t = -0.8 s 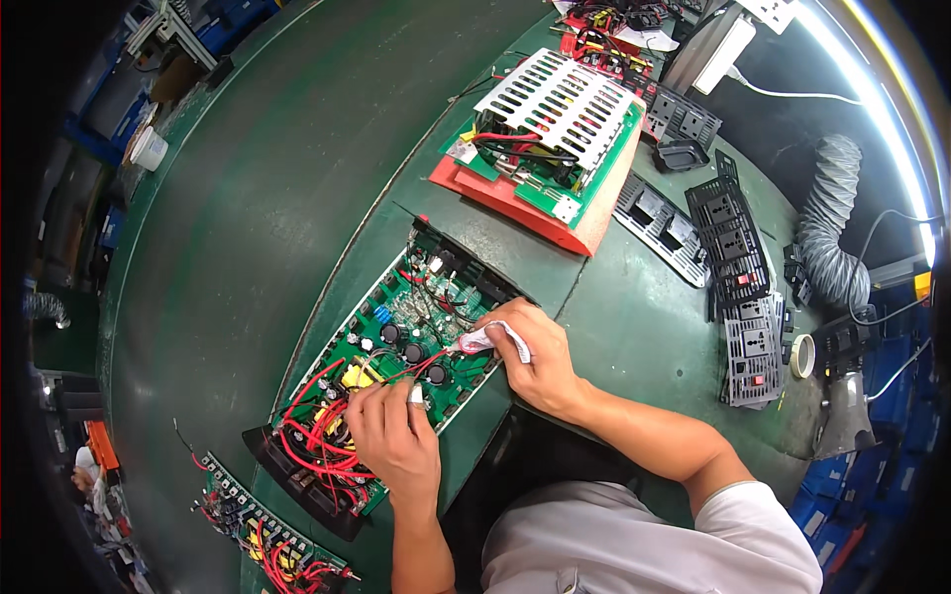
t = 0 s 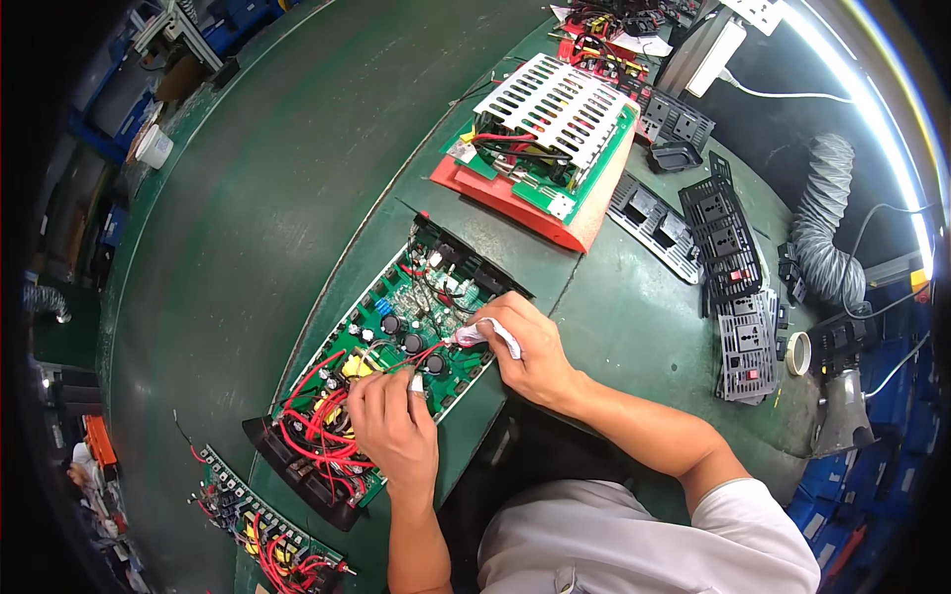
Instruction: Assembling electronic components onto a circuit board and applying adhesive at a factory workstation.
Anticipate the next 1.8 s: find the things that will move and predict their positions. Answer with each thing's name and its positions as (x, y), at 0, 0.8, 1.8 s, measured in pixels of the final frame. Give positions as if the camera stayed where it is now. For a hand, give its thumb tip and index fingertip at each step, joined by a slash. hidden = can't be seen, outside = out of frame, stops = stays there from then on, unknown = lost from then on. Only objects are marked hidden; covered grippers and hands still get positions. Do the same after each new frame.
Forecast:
white adhesive tube: (487, 334) (617, 293) (626, 332)
left hand: (409, 389)/(403, 374) (285, 481)/(254, 464) (317, 443)/(291, 423)
right hand: (483, 326)/(478, 322) (615, 280)/(604, 275) (518, 277)/(512, 252)

